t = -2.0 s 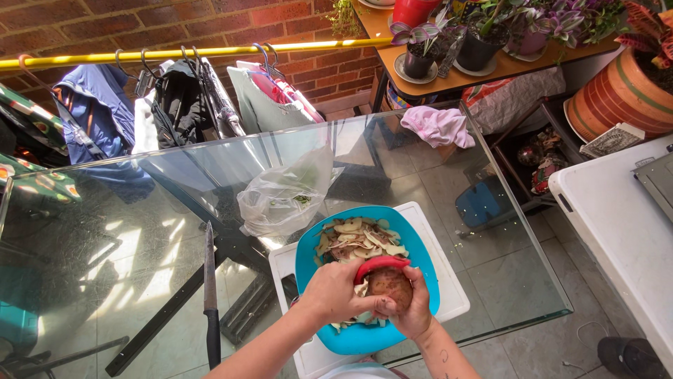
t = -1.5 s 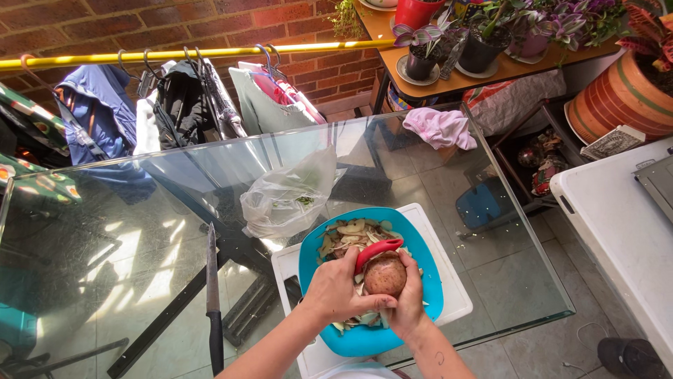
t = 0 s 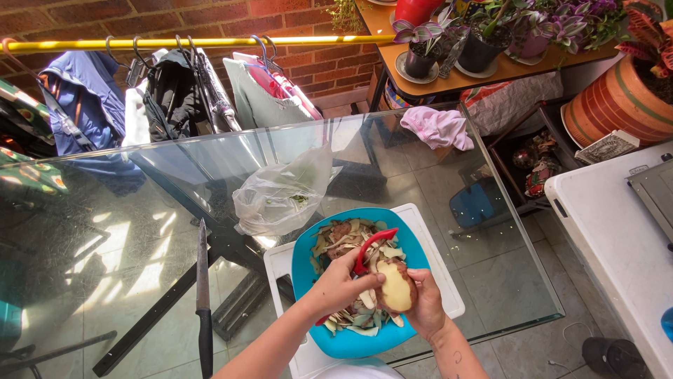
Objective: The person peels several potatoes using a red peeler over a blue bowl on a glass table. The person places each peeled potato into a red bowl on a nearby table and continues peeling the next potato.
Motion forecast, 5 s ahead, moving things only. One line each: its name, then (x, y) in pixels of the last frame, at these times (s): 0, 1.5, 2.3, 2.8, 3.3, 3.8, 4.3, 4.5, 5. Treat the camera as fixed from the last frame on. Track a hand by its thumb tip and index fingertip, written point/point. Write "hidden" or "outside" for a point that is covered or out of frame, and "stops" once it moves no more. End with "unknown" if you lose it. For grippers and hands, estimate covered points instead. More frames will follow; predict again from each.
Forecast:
red vegetable peeler: (364, 251) (365, 251) (360, 247) (366, 250) (370, 253) (372, 262) (377, 255) (374, 277) (373, 255)
potato: (394, 286) (391, 272) (384, 269) (392, 268) (390, 268) (389, 271) (395, 284) (393, 270) (399, 282)
left hand: (387, 278)/(379, 256) (392, 291)/(367, 261) (393, 292)/(355, 256) (395, 291)/(368, 256) (397, 284)/(379, 264) (396, 278)/(386, 259) (395, 312)/(363, 264) (389, 293)/(364, 281) (404, 302)/(379, 260)
right hand: (414, 266)/(380, 272) (406, 253)/(386, 270) (404, 266)/(383, 256) (410, 259)/(392, 269) (405, 263)/(385, 262) (405, 264)/(392, 269) (407, 267)/(384, 276) (409, 260)/(393, 272) (416, 269)/(389, 273)

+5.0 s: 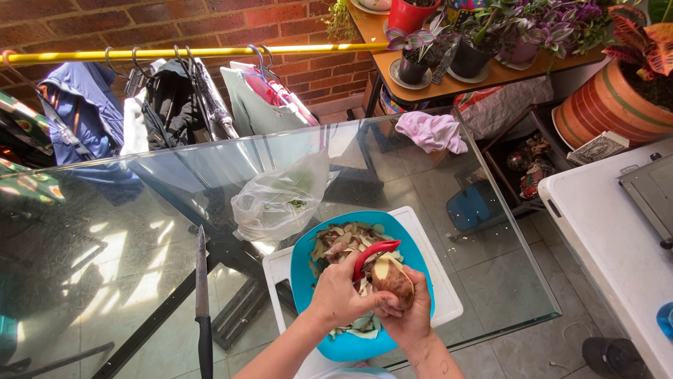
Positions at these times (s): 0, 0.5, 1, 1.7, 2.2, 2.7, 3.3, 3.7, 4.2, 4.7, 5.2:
red vegetable peeler: (366, 255) (380, 285) (373, 251) (371, 262) (370, 248) (364, 247) (360, 251) (369, 270) (378, 256) (378, 274) (369, 247)
potato: (392, 281) (398, 266) (390, 280) (392, 272) (392, 263) (397, 272) (391, 272) (392, 273) (399, 284) (395, 270) (387, 275)
left hand: (396, 299)/(373, 260) (398, 294)/(377, 289) (396, 318)/(369, 256) (393, 288)/(370, 266) (399, 283)/(368, 258) (394, 291)/(360, 251) (385, 285)/(352, 264) (392, 285)/(368, 276) (405, 295)/(378, 269) (401, 288)/(382, 277) (398, 303)/(360, 260)
right hand: (409, 268)/(382, 272) (416, 262)/(406, 261) (407, 263)/(379, 261) (415, 258)/(391, 253) (413, 250)/(392, 250) (406, 259)/(388, 247) (408, 261)/(387, 267) (405, 263)/(382, 259) (413, 270)/(391, 269) (418, 261)/(392, 263) (401, 254)/(373, 267)

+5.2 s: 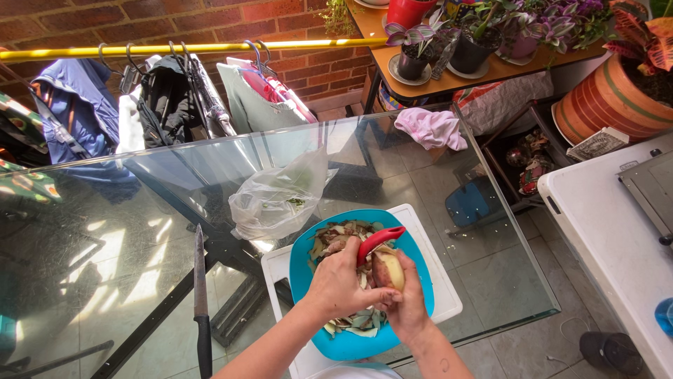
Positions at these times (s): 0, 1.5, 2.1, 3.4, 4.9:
red vegetable peeler: (369, 244) (381, 283) (361, 249) (365, 251) (367, 247)
left hand: (398, 300)/(360, 257) (393, 294)/(375, 283) (386, 303)/(358, 253) (393, 307)/(359, 255) (396, 287)/(361, 258)
right hand: (401, 251)/(373, 264) (411, 260)/(381, 251) (402, 263)/(382, 250) (413, 266)/(377, 259) (412, 256)/(389, 265)

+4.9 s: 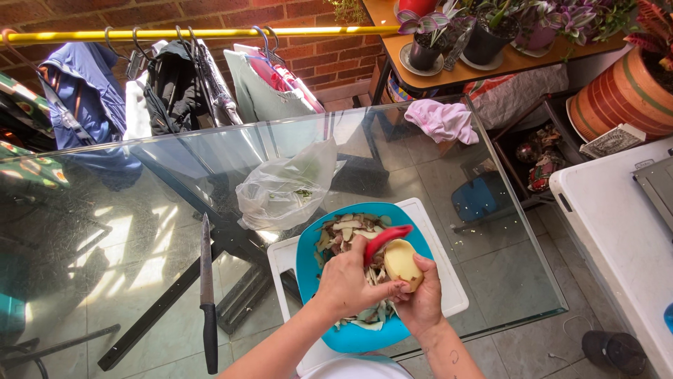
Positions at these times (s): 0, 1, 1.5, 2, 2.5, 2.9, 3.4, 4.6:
red vegetable peeler: (374, 244) (360, 248) (375, 243) (382, 257) (342, 249) (368, 254) (342, 286) outside
potato: (403, 265) (404, 261) (406, 257) (398, 251) (397, 254) (389, 264) (406, 299) outside
left hand: (403, 285)/(368, 255) (387, 276)/(367, 253) (406, 287)/(374, 250) (402, 268)/(377, 259) (365, 252)/(348, 246) (394, 283)/(371, 257) (353, 267)/(350, 267) outside
right hand: (419, 255)/(396, 263) (408, 266)/(385, 250) (426, 247)/(404, 237) (424, 246)/(399, 241) (384, 256)/(391, 243) (370, 267)/(395, 245) (396, 309)/(413, 281) outside

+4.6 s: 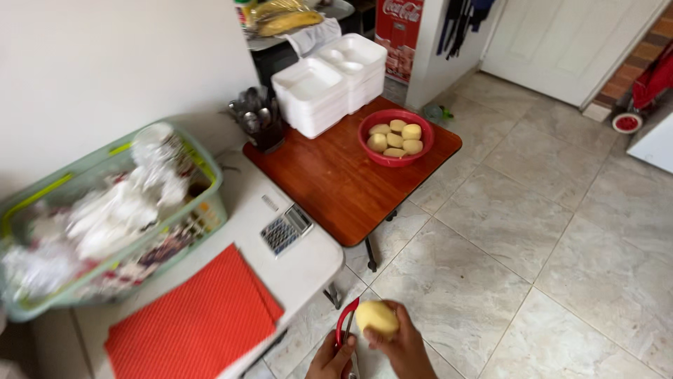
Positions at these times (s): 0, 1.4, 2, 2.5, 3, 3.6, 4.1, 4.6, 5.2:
red vegetable peeler: (342, 324) (278, 296) outside outside hidden hidden hidden hidden hidden
left hand: (352, 339)/(353, 340) (291, 298)/(282, 304) outside outside unknown
right hand: (368, 327)/(377, 304) (329, 178)/(327, 172) outside unknown

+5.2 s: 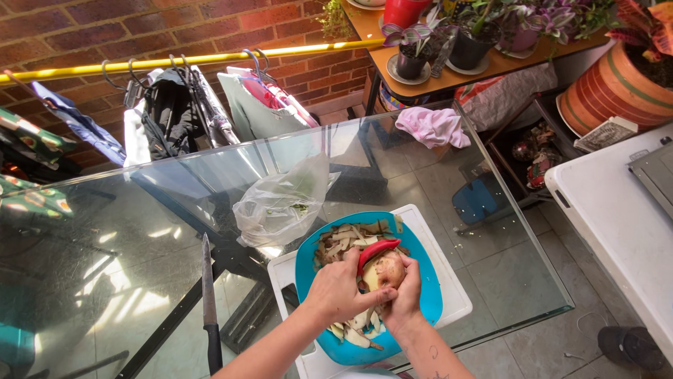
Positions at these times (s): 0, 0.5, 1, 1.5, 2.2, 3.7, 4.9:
red vegetable peeler: (367, 253) (366, 250) (369, 253) (372, 248) (384, 277) (382, 253) (367, 238)
potato: (385, 272) (382, 277) (384, 274) (383, 278) (389, 287) (393, 270) (393, 265)
left hand: (393, 298)/(359, 264) (393, 295)/(359, 260) (399, 295)/(362, 268) (394, 300)/(363, 263) (402, 299)/(373, 279) (403, 286)/(373, 260) (393, 285)/(368, 247)
right hand: (403, 255)/(379, 252) (401, 257)/(374, 262) (404, 261)/(379, 256) (399, 263)/(377, 268) (405, 268)/(381, 290) (398, 260)/(380, 266) (408, 248)/(386, 250)

